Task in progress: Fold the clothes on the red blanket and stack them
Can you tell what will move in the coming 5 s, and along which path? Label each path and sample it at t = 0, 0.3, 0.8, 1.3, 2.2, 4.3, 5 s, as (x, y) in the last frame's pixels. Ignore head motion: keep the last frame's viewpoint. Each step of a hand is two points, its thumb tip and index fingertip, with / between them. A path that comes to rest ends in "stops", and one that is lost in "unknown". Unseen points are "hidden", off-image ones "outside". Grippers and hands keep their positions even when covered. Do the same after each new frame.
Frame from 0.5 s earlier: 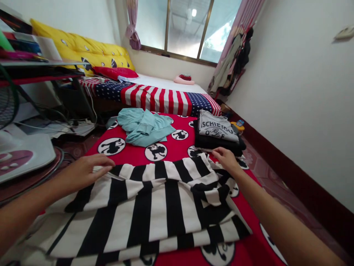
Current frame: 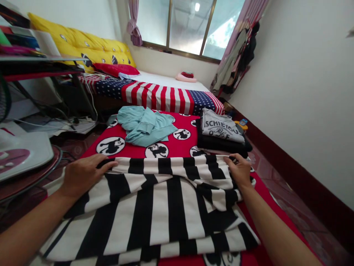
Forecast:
black and white striped shirt: (154, 205) (155, 203) (158, 203) (154, 205) (169, 222) (154, 205) (143, 198)
left hand: (115, 163)/(107, 161) (123, 158)/(115, 156) (144, 185)/(146, 166) (108, 174)/(109, 162) (167, 194)/(167, 165) (112, 179)/(105, 159) (187, 191)/(189, 195)
right hand: (227, 157)/(229, 158) (219, 157)/(218, 155) (186, 174)/(185, 161) (237, 177)/(229, 170) (264, 180)/(271, 185) (211, 160)/(207, 156) (212, 159)/(212, 160)

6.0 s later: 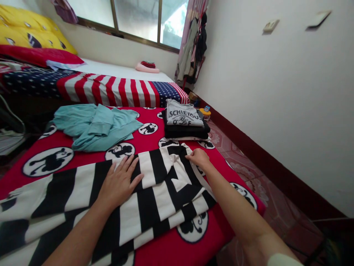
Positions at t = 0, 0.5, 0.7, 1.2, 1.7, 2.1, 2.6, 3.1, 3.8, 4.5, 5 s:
black and white striped shirt: (124, 208) (128, 205) (129, 204) (131, 200) (127, 204) (127, 207) (121, 209) (121, 209) (134, 198) (128, 194) (170, 182)
right hand: (186, 156)/(191, 160) (191, 153)/(191, 153) (192, 155)/(192, 153) (184, 145)/(184, 144) (184, 143)/(183, 141) (186, 149)/(186, 145) (180, 169)/(177, 157) (143, 172)/(140, 160) (85, 239)/(82, 203) (6, 244)/(10, 232) (161, 166)/(165, 154)

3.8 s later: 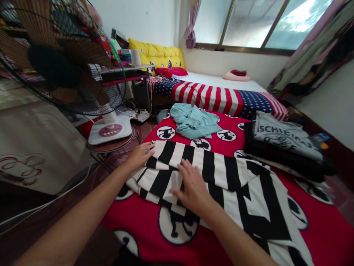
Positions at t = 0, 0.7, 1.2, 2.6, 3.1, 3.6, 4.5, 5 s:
black and white striped shirt: (210, 186) (205, 180) (281, 197) (248, 205) (246, 205) (257, 197) (252, 198) (261, 196)
right hand: (176, 188)/(178, 166) (153, 163)/(153, 159) (258, 177)/(262, 168) (284, 180)/(284, 184) (272, 173)/(274, 172) (261, 200)/(269, 177) (217, 186)/(233, 178) (268, 181)/(265, 175)

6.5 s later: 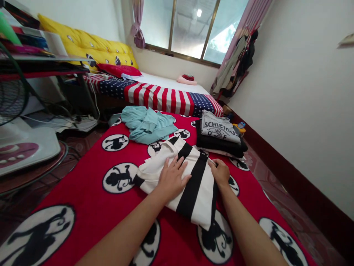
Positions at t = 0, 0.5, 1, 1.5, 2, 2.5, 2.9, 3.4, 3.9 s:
black and white striped shirt: (183, 180) (183, 180) (183, 180) (181, 179) (181, 183) (201, 203) (257, 65) (222, 124) (222, 124)
left hand: (190, 174)/(188, 162) (189, 162)/(187, 151) (173, 163)/(176, 153) (134, 162)/(138, 159) (135, 161)/(139, 159) (135, 162)/(138, 159) stops
right hand: (211, 160)/(211, 161) (184, 154)/(184, 148) (191, 158)/(191, 150) (209, 173)/(221, 166) (209, 176)/(204, 177) (236, 187)/(220, 183) (282, 61)/(290, 46) (207, 142)/(207, 144) (234, 66)/(242, 60)

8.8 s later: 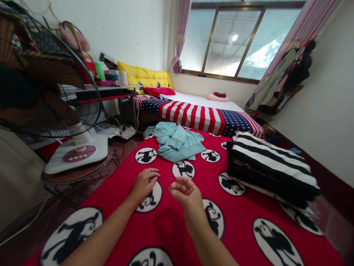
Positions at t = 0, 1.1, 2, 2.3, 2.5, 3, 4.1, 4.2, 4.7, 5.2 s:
light teal shirt: (178, 141) (180, 149) (183, 182) (181, 184) (167, 183) (175, 183) (233, 248) (197, 179) (190, 182) (190, 182)
left hand: (157, 176)/(161, 176) (179, 170)/(180, 166) (153, 179)/(157, 174) (139, 168)/(143, 161) (112, 161)/(126, 155) (167, 195)/(162, 168) (138, 146)/(135, 145) (148, 136)/(144, 130) (185, 209)/(186, 187) (183, 205)/(185, 187)
right hand: (173, 191)/(179, 181) (199, 184)/(199, 181) (197, 188)/(207, 177) (193, 187)/(196, 174) (128, 232)/(127, 211) (188, 165)/(202, 154) (342, 213)/(327, 181) (313, 210)/(310, 185) (220, 220)/(226, 205) (221, 221)/(225, 206)

